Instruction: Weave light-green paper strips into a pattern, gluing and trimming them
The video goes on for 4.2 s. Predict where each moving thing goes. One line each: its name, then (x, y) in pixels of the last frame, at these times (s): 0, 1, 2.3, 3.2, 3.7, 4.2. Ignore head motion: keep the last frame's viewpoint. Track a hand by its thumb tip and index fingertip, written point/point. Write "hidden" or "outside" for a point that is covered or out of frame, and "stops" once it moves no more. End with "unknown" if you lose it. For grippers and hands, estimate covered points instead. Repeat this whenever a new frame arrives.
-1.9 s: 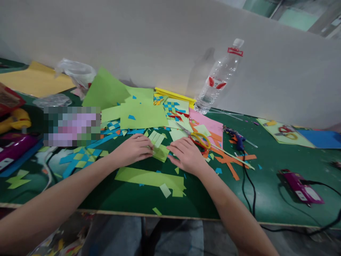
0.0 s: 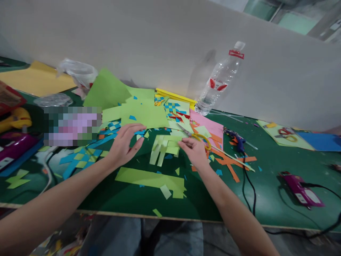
woven light-green paper piece: (164, 148) (156, 150) (156, 149) (157, 147) stops
blue hot glue gun: (237, 139) (237, 139) (236, 137) (236, 137) (244, 129) (224, 120)
left hand: (142, 138)/(146, 129) (150, 149)/(155, 141) (147, 144)/(149, 142) (151, 159)/(151, 157) (151, 159)/(153, 153) (151, 158)/(154, 152)
right hand: (178, 142)/(178, 141) (168, 158)/(166, 150) (232, 142)/(246, 144) (233, 141)/(245, 143) (241, 136)/(250, 138) (223, 130)/(233, 125)

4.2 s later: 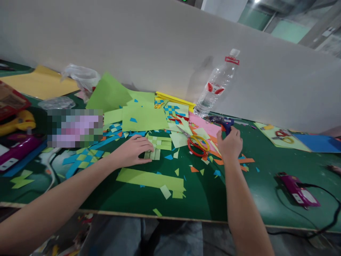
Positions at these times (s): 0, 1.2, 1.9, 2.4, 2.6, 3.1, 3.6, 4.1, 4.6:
blue hot glue gun: (222, 122) (216, 123) (216, 123) (216, 124) (216, 124) (216, 123) (216, 124) (210, 124) (192, 127)
left hand: (151, 159)/(154, 153) (152, 154)/(153, 153) (153, 159)/(153, 153) (152, 153)/(157, 149) (151, 152)/(157, 151) (151, 153)/(157, 151) (152, 151)/(154, 146) (152, 144)/(150, 146) (149, 136)/(147, 141)
right hand: (221, 132)/(230, 127) (215, 132)/(224, 126) (215, 132)/(223, 127) (215, 132)/(223, 127) (215, 132)/(223, 127) (215, 133)/(222, 127) (214, 133)/(222, 127) (210, 133)/(218, 125) (195, 137)/(201, 127)

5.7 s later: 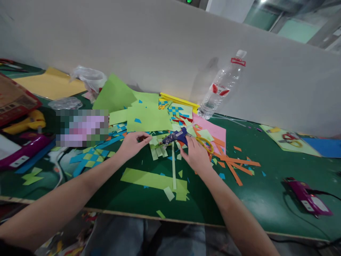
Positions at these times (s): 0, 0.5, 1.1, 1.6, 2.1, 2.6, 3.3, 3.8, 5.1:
blue hot glue gun: (176, 137) (176, 137) (176, 136) (176, 137) (176, 138) (184, 135) (235, 133) (235, 140) hidden
thin pale-green paper strip: (174, 166) (174, 166) (174, 166) (174, 166) (174, 166) (174, 166) (174, 166) (174, 166) (216, 131)
left hand: (152, 138)/(150, 140) (152, 139)/(150, 141) (152, 140)/(151, 142) (153, 140)/(151, 142) (153, 140)/(151, 142) (152, 141)/(152, 143) (156, 153)/(155, 154) (155, 157)/(155, 159) (151, 142)/(154, 138)
right hand: (181, 147)/(186, 137) (183, 146)/(185, 137) (183, 146)/(185, 137) (184, 147)/(184, 137) (184, 147)/(184, 137) (190, 145)/(192, 134) (233, 139)/(242, 136) (236, 140)/(248, 140) (228, 131)/(227, 131)

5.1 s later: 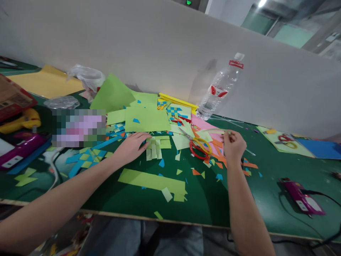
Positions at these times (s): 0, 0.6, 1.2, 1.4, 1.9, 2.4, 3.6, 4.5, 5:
scissors with red and yellow handles: (197, 146) (197, 146) (197, 146) (197, 146) (197, 144) (196, 143) (188, 154) (188, 154) (182, 152)
left hand: (149, 143)/(152, 139) (149, 143)/(152, 140) (148, 144)/(152, 140) (149, 144)/(152, 140) (148, 144)/(152, 140) (148, 143)/(151, 139) (151, 150)/(154, 139) (152, 152)/(156, 141) unknown
right hand: (225, 132)/(225, 132) (212, 139)/(209, 132) (202, 140)/(205, 138) (210, 141)/(213, 144) (195, 145)/(199, 140) (195, 146)/(199, 144) (191, 158)/(188, 149) (192, 158)/(190, 151) (184, 156)/(183, 148)

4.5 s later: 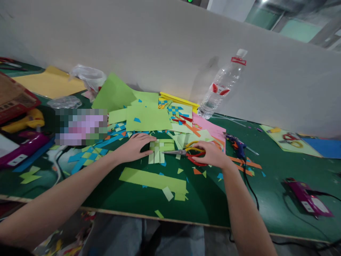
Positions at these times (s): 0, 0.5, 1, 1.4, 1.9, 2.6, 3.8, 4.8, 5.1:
right hand: (194, 158)/(191, 150) (185, 156)/(184, 147) (186, 156)/(184, 149) (188, 157)/(185, 150) (189, 159)/(185, 151) (192, 157)/(188, 149) (188, 159)/(185, 151) (190, 160)/(186, 153) (192, 160)/(187, 152)

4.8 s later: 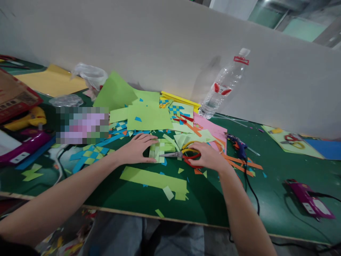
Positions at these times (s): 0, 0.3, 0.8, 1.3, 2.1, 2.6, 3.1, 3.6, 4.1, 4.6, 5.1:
right hand: (190, 160)/(187, 152) (193, 159)/(188, 151) (193, 161)/(187, 152) (193, 161)/(188, 152) (192, 160)/(187, 151) (192, 161)/(186, 151) (192, 157)/(188, 149) (184, 154)/(183, 146) (186, 155)/(183, 146) (186, 157)/(182, 147) (186, 158)/(182, 148)

